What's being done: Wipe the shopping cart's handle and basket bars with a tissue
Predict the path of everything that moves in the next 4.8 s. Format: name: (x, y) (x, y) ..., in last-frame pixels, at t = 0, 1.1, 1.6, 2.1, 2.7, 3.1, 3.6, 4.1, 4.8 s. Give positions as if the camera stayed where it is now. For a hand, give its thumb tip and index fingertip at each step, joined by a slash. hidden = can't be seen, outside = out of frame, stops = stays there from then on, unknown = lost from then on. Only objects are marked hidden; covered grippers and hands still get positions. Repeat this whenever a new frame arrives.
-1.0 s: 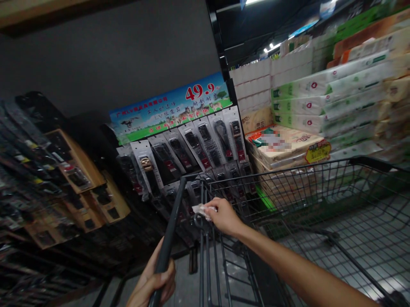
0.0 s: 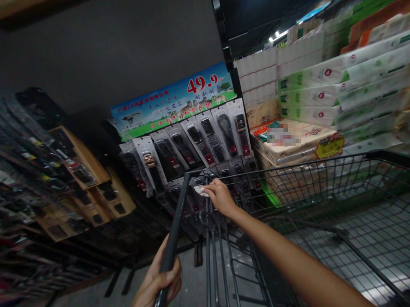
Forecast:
white tissue: (201, 190) (217, 199) (209, 233) (211, 235) (212, 252) (213, 227) (210, 267) outside (217, 257)
right hand: (205, 191)/(200, 191) (223, 207)/(216, 199) (214, 245)/(208, 233) (217, 226)/(222, 217) (212, 265)/(219, 276) (209, 231)/(217, 234) (216, 265)/(206, 263) outside (214, 242)/(214, 248)

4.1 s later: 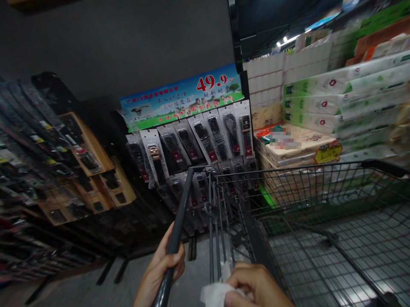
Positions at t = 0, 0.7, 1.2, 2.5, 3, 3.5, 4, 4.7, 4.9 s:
white tissue: (217, 294) (219, 244) (217, 288) (236, 293) (235, 302) (238, 303) (254, 288) outside outside
right hand: (223, 305)/outside (216, 231)/(216, 236) outside/(215, 287) (249, 305)/(243, 303) (242, 306)/(234, 295) (239, 293)/(236, 295) (260, 282)/(253, 280) outside outside

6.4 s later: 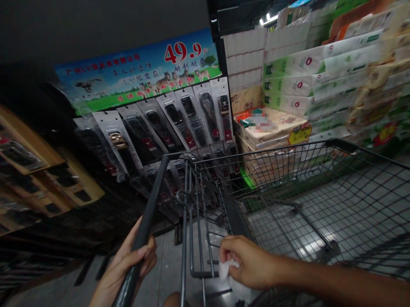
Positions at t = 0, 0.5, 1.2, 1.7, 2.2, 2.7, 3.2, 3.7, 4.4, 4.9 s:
white tissue: (227, 269) (248, 273) (218, 246) (228, 249) (222, 250) (217, 248) (238, 243) (230, 240) (228, 236) (244, 231)
right hand: (234, 268)/(224, 263) (254, 268)/(245, 267) (216, 250)/(210, 252) (232, 253)/(232, 256) (225, 252)/(217, 251) (213, 246)/(217, 248) (250, 244)/(237, 236) (231, 238)/(224, 235) (231, 236)/(221, 234) (251, 231)/(242, 227)

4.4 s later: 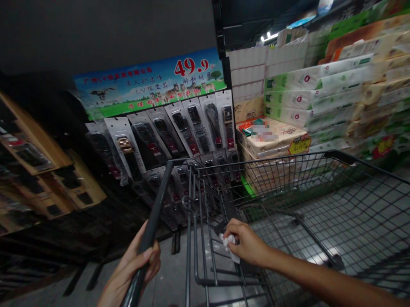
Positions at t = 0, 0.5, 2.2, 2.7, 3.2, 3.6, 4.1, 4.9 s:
white tissue: (230, 245) (246, 240) (242, 244) (231, 239) (215, 220) (221, 226) (233, 234) (215, 222)
right hand: (233, 244)/(224, 242) (252, 241)/(244, 236) (247, 244)/(240, 244) (233, 241)/(230, 236) (218, 222)/(211, 220) (225, 226)/(218, 225) (237, 231)/(230, 230) (215, 223)/(214, 221)

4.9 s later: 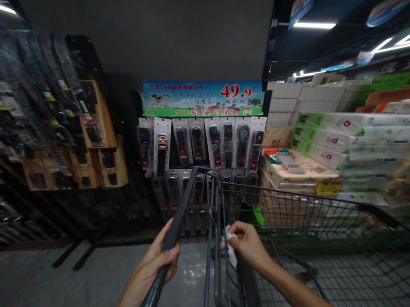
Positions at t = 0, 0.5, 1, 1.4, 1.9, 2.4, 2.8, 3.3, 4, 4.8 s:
white tissue: (231, 241) (236, 254) (245, 264) (231, 228) (233, 239) (245, 259) (237, 238) (229, 222) (230, 235) (228, 219)
right hand: (230, 243)/(230, 240) (237, 254)/(237, 252) (253, 263)/(245, 260) (235, 227)/(228, 222) (236, 240)/(230, 239) (250, 256)/(244, 254) (237, 237)/(232, 234) (229, 221)/(225, 219) (234, 237)/(225, 237) (231, 221)/(223, 217)

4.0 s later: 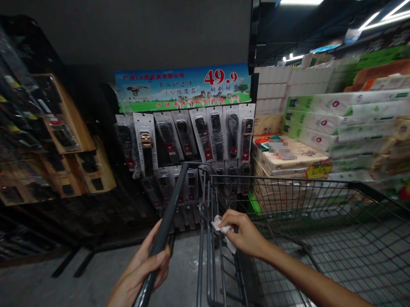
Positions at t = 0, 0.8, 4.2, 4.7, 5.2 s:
white tissue: (223, 229) (221, 212) (230, 218) (220, 199) (228, 208)
right hand: (227, 231)/(218, 232) (223, 214)/(215, 211) (231, 216)/(227, 219) (223, 201)/(216, 200) (234, 214)/(227, 213)

